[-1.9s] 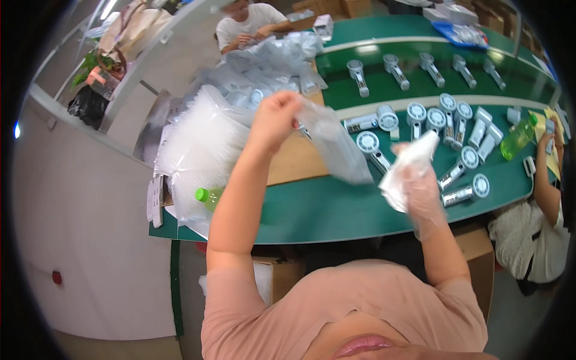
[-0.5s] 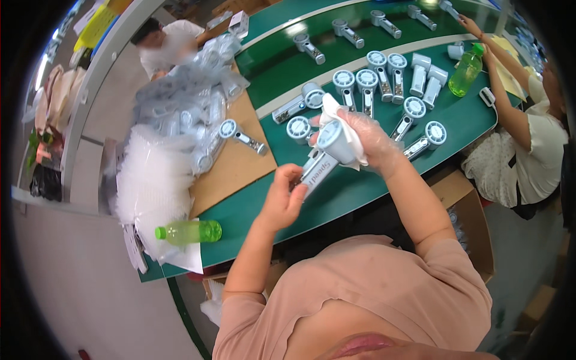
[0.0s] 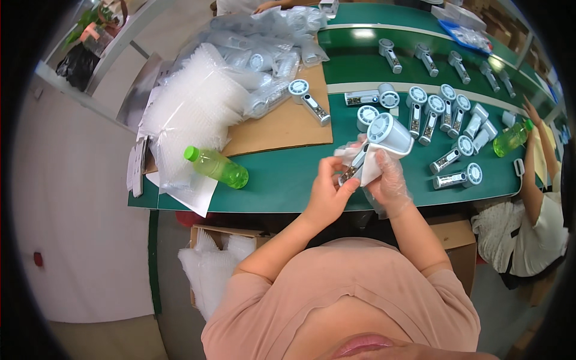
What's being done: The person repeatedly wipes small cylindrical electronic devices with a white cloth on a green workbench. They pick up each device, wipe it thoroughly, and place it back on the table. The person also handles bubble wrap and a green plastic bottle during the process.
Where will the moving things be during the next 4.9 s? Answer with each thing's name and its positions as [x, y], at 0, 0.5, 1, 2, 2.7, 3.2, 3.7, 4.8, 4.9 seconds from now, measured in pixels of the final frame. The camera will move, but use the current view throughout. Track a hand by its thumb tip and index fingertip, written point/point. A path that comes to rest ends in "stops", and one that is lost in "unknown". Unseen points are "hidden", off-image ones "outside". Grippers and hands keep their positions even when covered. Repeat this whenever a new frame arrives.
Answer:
white cloth: [369, 162] [371, 179] [380, 186] [235, 79] [237, 41] [402, 149] [397, 205] [381, 220] [381, 220]
light blue handheld fan: [376, 144] [388, 145] [401, 156] [239, 39] [240, 23] [422, 92] [394, 170] [370, 196] [371, 190]
bundle of bubble bags: [193, 108] [193, 108] [193, 112] [197, 119] [201, 112] [218, 102] stops
bubble wrap bag: hidden hidden hidden hidden [288, 138] [286, 159] [281, 163] [348, 145] [349, 148]
left hand: [354, 180]/[349, 167] [264, 99]/[262, 98] [253, 79]/[254, 90] [251, 117]/[243, 117] [320, 179]/[319, 177] [319, 187]/[307, 156] [294, 186]/[288, 180] [365, 192]/[368, 188] [370, 199]/[374, 193]
right hand: [385, 150]/[362, 135] [360, 181]/[365, 163] [371, 189]/[373, 173] [227, 72]/[228, 71] [225, 40]/[226, 42] [405, 150]/[391, 130] [384, 207]/[384, 191] [372, 211]/[369, 221] [371, 208]/[368, 219]

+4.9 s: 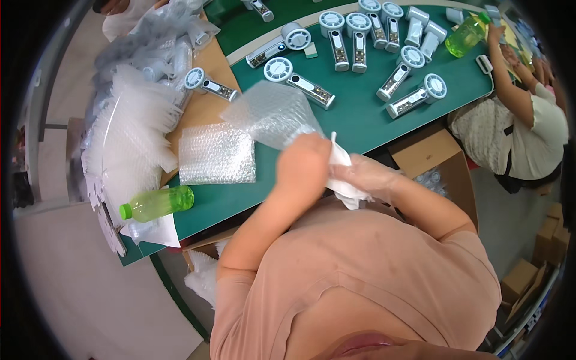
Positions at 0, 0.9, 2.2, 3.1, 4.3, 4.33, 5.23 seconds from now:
white cloth: [344, 175] [352, 133] [376, 75] [360, 133] [377, 178] [372, 180] [340, 174]
light blue handheld fan: [317, 149] [306, 133] hidden hidden hidden hidden hidden
light blue handheld fan: [261, 9] [261, 9] [261, 9] [339, 116] [349, 159] [341, 162] [313, 154]
bubble wrap bag: [275, 113] [284, 102] hidden hidden hidden hidden hidden
bubble wrap bag: [218, 154] [218, 154] [218, 154] [218, 154] [269, 132] [268, 132] [268, 105]
left hand: [322, 158]/[323, 149] [284, 117]/[289, 109] [261, 30]/[248, 24] [310, 160]/[305, 131] [307, 147]/[307, 145] [305, 147]/[306, 145] [308, 154]/[308, 149]
right hand: [326, 169]/[329, 179] [334, 152]/[327, 128] [387, 51]/[358, 38] [359, 77]/[329, 79] [357, 184]/[353, 172] [358, 186]/[352, 175] [328, 173]/[328, 179]

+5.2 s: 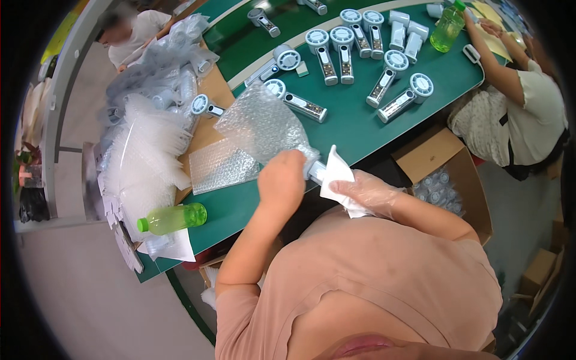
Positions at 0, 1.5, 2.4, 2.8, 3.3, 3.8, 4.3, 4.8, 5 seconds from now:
white cloth: [340, 183] [350, 178] [371, 124] [346, 87] [337, 83] [333, 89] [329, 132] [334, 166] [341, 170]
light blue handheld fan: [311, 166] [321, 153] hidden hidden hidden hidden hidden hidden hidden
light blue handheld fan: [264, 22] [264, 22] [264, 22] [264, 22] [243, 23] [336, 119] [328, 111] [319, 126] [314, 134]
bubble wrap bag: [265, 126] [299, 165] hidden hidden hidden hidden hidden hidden hidden
left hand: [307, 167]/[307, 163] [293, 145]/[302, 146] [106, 156]/[99, 148] [223, 58]/[217, 47] [242, 41]/[237, 38] [292, 152]/[288, 126] [316, 155]/[301, 132] [263, 161]/[256, 158] [261, 161]/[257, 162]
right hand: [327, 182]/[330, 189] [347, 166]/[346, 161] [376, 96]/[352, 103] [362, 64]/[336, 66] [362, 62]/[332, 53] [330, 85]/[320, 75] [329, 118]/[316, 113] [317, 171]/[317, 152] [326, 174]/[321, 156]

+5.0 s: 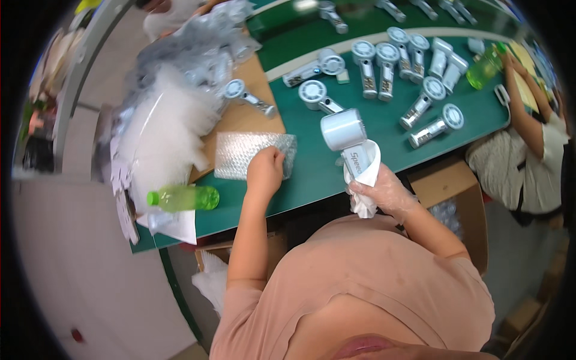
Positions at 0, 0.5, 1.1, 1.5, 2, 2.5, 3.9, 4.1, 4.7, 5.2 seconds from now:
white cloth: [364, 183] [363, 209] [351, 197] [355, 193] [334, 149] [345, 167] [387, 136] [378, 129] [375, 118] [362, 98]
light blue handheld fan: [348, 142] [331, 183] [323, 161] [332, 160] [329, 123] [331, 147] [121, 90] [112, 88] hidden hidden
light blue handheld fan: [333, 16] [333, 16] [333, 16] [333, 16] [333, 16] [333, 16] [333, 16] [333, 16] [333, 16] [296, 20]
bubble wrap bag: [252, 155] [279, 159] [289, 101] [312, 128] [317, 135] [324, 180] [129, 87] [117, 87] hidden hidden
left hand: [285, 156]/[280, 156] [305, 165]/[308, 166] [315, 161]/[311, 150] [316, 153]/[316, 150] [309, 132]/[312, 134] [321, 152]/[325, 143] [92, 91]/[95, 90] [95, 90]/[95, 89] [183, 63]/[183, 54] [310, 35]/[304, 31]
right hand: [350, 183]/[347, 164] [345, 204]/[343, 206] [341, 170]/[324, 181] [341, 159]/[333, 180] [335, 163]/[336, 153] [344, 175]/[342, 168] [381, 114]/[379, 119] [369, 110]/[366, 115] [405, 88]/[363, 82] [415, 81]/[375, 64]

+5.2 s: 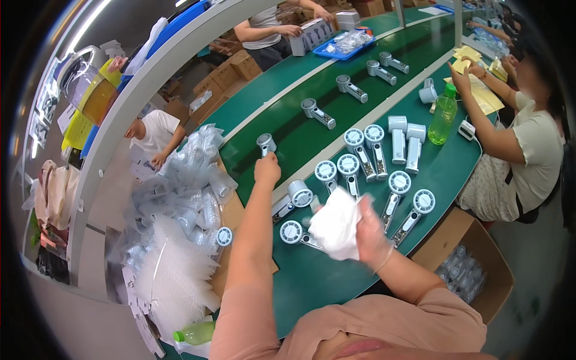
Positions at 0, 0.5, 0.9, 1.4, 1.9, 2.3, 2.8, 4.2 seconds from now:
white cloth: [336, 225] [346, 211] [353, 238] [336, 279] [359, 279] [338, 286] [220, 275] [372, 302]
light blue handheld fan: [266, 146] [336, 252] [319, 252] [325, 256] [349, 256] [318, 267] [188, 276] [337, 291]
bundle of bubble bags: [177, 274] [177, 274] [177, 274] [177, 274] [179, 274] [182, 275] [173, 290] [184, 267]
bubble wrap bag: hidden hidden hidden hidden hidden hidden [224, 296] [293, 273]
left hand: [282, 155]/[277, 152] [322, 272]/[319, 248] [318, 280]/[311, 262] [297, 281]/[298, 279] [222, 255]/[221, 257] [220, 302]/[218, 306] [241, 308]/[243, 309] [316, 274]/[319, 276]
right hand: [378, 190]/[340, 186] [339, 225]/[328, 213] [343, 248]/[323, 227] [318, 288]/[321, 272] [342, 287]/[344, 273] [320, 301]/[321, 285] [217, 296]/[214, 282] [354, 304]/[355, 305]

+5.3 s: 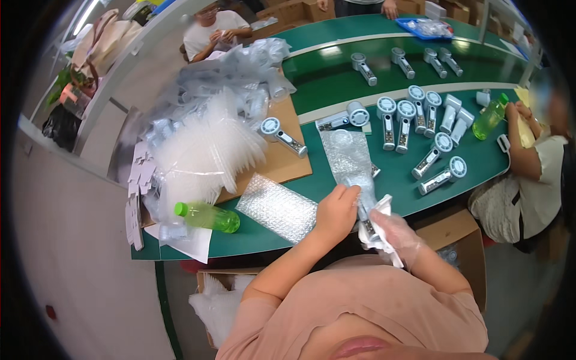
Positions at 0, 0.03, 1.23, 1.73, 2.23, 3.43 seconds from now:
white cloth: [382, 232] [383, 230] [378, 228] [378, 231] [426, 200] hidden
light blue handheld fan: [362, 200] [364, 199] [362, 193] [359, 184] [181, 80] hidden
bubble wrap bag: [349, 164] [345, 163] [359, 199] [352, 186] [179, 80] hidden
left hand: [353, 198]/[352, 191] [355, 197]/[355, 190] [355, 178]/[360, 183] [349, 162]/[342, 169] [141, 73]/[147, 72] [315, 243]/[316, 222]
right hand: [373, 210]/[365, 220] [372, 210]/[365, 219] [369, 213]/[366, 209] [367, 221]/[368, 214] [421, 186]/[414, 185] [390, 254]/[393, 258]

